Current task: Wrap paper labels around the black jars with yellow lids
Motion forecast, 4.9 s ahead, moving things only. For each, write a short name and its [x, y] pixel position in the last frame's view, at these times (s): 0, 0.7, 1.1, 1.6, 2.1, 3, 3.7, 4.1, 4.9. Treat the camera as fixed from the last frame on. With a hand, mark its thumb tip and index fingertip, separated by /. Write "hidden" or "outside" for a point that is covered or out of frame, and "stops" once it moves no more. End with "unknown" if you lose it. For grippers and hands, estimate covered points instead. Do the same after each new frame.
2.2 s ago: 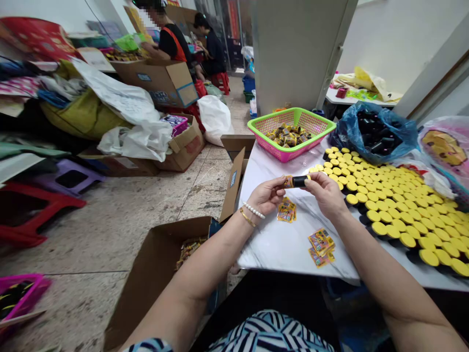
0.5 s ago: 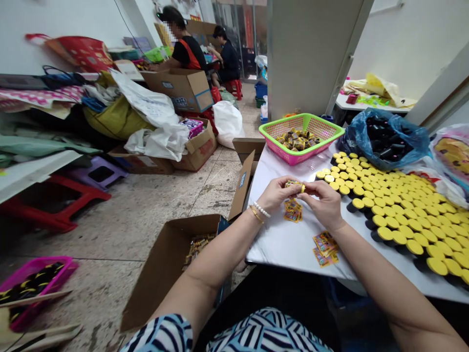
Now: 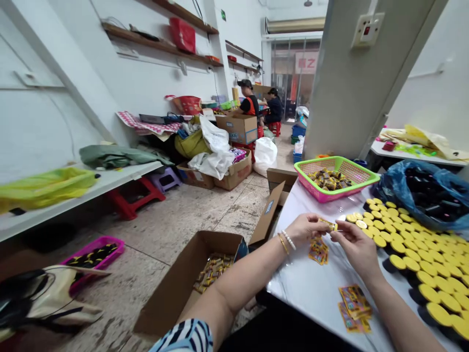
left hand: [330, 226]/[328, 225] [330, 220]/[327, 232] [329, 215]/[329, 225] [329, 216]/[328, 227] [329, 215]/[325, 230] [318, 206]/[317, 212] [326, 253]/[318, 243] [324, 252]/[318, 248] [313, 250]/[316, 250]
right hand: [332, 232]/[335, 221] [335, 226]/[335, 233] [332, 230]/[333, 225] [334, 231]/[337, 228] [336, 231]/[337, 228] [350, 183]/[351, 179] [338, 232]/[337, 226] [334, 233]/[337, 222] [346, 225]/[343, 224]

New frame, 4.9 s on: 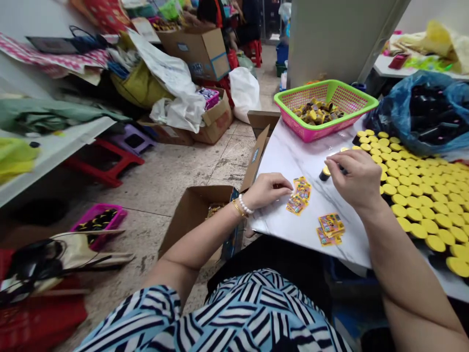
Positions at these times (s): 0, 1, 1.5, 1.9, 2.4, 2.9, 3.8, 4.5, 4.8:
black jar with yellow lid: [325, 172] hidden hidden hidden hidden hidden [314, 159] [310, 166] [315, 158]
yellow printed label: hidden [308, 163] [306, 165] [297, 170] [305, 163] [300, 165] [298, 161] [298, 164] [310, 156]
left hand: [291, 190]/[294, 190] [308, 161]/[303, 164] [299, 154]/[298, 161] [298, 163]/[294, 167] [285, 149]/[288, 163] [302, 162]/[301, 164] [295, 160]/[296, 159] [298, 160]/[298, 162] [297, 156]/[298, 152]
right hand: [326, 160]/[324, 160] [311, 163]/[311, 171] [313, 162]/[316, 178] [305, 168]/[308, 168] [309, 161]/[310, 172] [305, 166]/[305, 175] [317, 160]/[318, 152] [307, 174]/[312, 162] [311, 168]/[322, 156]

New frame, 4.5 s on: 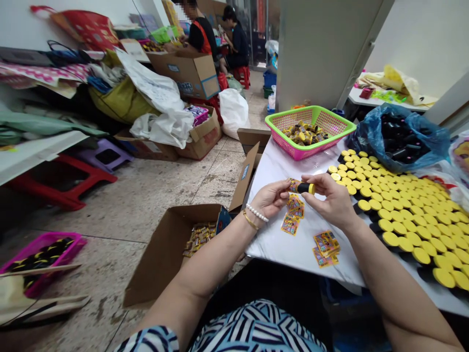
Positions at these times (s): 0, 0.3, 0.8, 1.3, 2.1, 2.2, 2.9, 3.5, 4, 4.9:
black jar with yellow lid: [306, 188] [310, 180] [295, 185] [298, 190] [297, 190] [296, 188] hidden hidden hidden hidden
yellow printed label: [294, 185] [305, 178] [292, 184] [295, 188] [296, 189] [296, 187] hidden hidden hidden hidden
yellow printed label: hidden hidden hidden hidden hidden hidden hidden hidden [307, 191] [310, 181]
left hand: [294, 182]/[293, 183] [293, 179]/[293, 173] [300, 191]/[296, 181] [296, 183]/[297, 184] [295, 180]/[295, 191] [295, 179]/[293, 193] [292, 188]/[289, 190] [293, 198]/[292, 199] [312, 188]/[306, 178] [300, 172]/[301, 180]
right hand: [303, 195]/[307, 183] [307, 190]/[316, 178] [304, 194]/[305, 184] [300, 198]/[300, 179] [301, 195]/[302, 187] [301, 195]/[303, 190] [327, 144]/[324, 142] [315, 186]/[310, 185] [309, 188]/[309, 183] [314, 179]/[315, 186]

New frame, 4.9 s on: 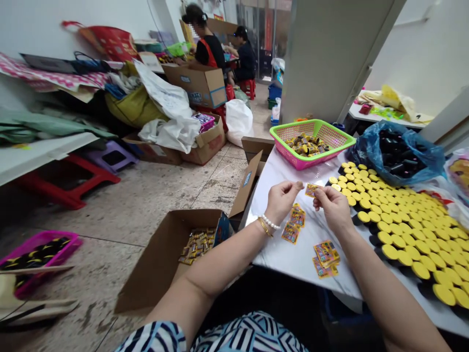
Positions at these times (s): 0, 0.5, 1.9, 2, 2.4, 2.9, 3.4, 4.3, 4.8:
black jar with yellow lid: hidden [337, 189] [317, 192] [319, 189] [317, 192] [315, 192] [332, 183] [316, 193] [315, 194]
yellow printed label: [313, 191] [306, 194] [304, 190] [305, 189] [304, 191] [302, 189] [302, 186] [304, 191] [304, 193]
left hand: [303, 182]/[304, 189] [309, 189]/[304, 191] [308, 188]/[306, 190] [308, 188]/[306, 189] [302, 186]/[302, 188] [303, 184]/[302, 187] [299, 183]/[298, 185] [303, 186]/[301, 188] [307, 189]/[306, 194]
right hand: [317, 189]/[317, 196] [323, 192]/[330, 193] [319, 190]/[323, 189] [321, 187]/[323, 189] [317, 192]/[323, 191] [314, 196]/[319, 189] [333, 184]/[337, 181] [316, 194]/[322, 191] [318, 189]/[322, 193]

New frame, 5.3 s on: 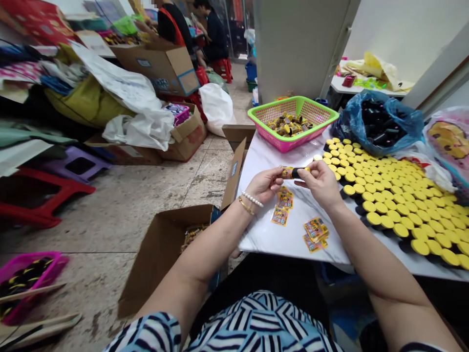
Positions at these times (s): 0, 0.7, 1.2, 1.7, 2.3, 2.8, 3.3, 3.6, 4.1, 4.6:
black jar with yellow lid: [299, 173] [298, 168] [298, 171] [288, 171] [288, 172] stops
left hand: [285, 167]/[285, 170] [285, 168]/[286, 168] [285, 165]/[285, 169] [294, 175]/[292, 169] [293, 172]/[291, 169] [291, 172]/[289, 173] [294, 178]/[292, 174] [293, 177]/[292, 162] [288, 167]/[288, 180] [289, 166]/[286, 181]
right hand: [299, 169]/[307, 170] [303, 165]/[306, 166] [297, 172]/[306, 171] [292, 180]/[295, 168] [292, 179]/[296, 171] [292, 180]/[298, 170] [294, 180]/[296, 169] [294, 173]/[294, 171] [289, 181]/[292, 171] [287, 180]/[288, 169]

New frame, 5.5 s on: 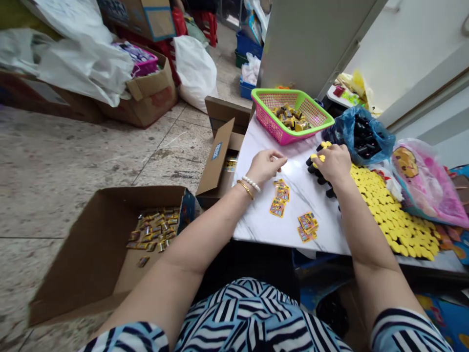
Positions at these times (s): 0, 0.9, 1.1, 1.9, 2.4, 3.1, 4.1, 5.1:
black jar with yellow lid: [317, 160] [310, 179] hidden hidden hidden [307, 180] [320, 164] [310, 174]
yellow printed label: hidden [288, 189] [301, 175] [299, 178] [311, 173] [295, 163] [296, 169] [300, 170]
left hand: [290, 160]/[283, 162] [289, 186]/[288, 187] [302, 177]/[299, 177] [307, 171]/[297, 177] [313, 169]/[306, 183] [298, 165]/[290, 167] [296, 167]/[293, 167] [300, 165]/[296, 168]
right hand: [313, 156]/[316, 155] [306, 179]/[308, 174] [307, 176]/[308, 181] [299, 178]/[299, 183] [320, 167]/[313, 180] [306, 175]/[310, 172] [324, 168]/[320, 160] [303, 181]/[314, 172]

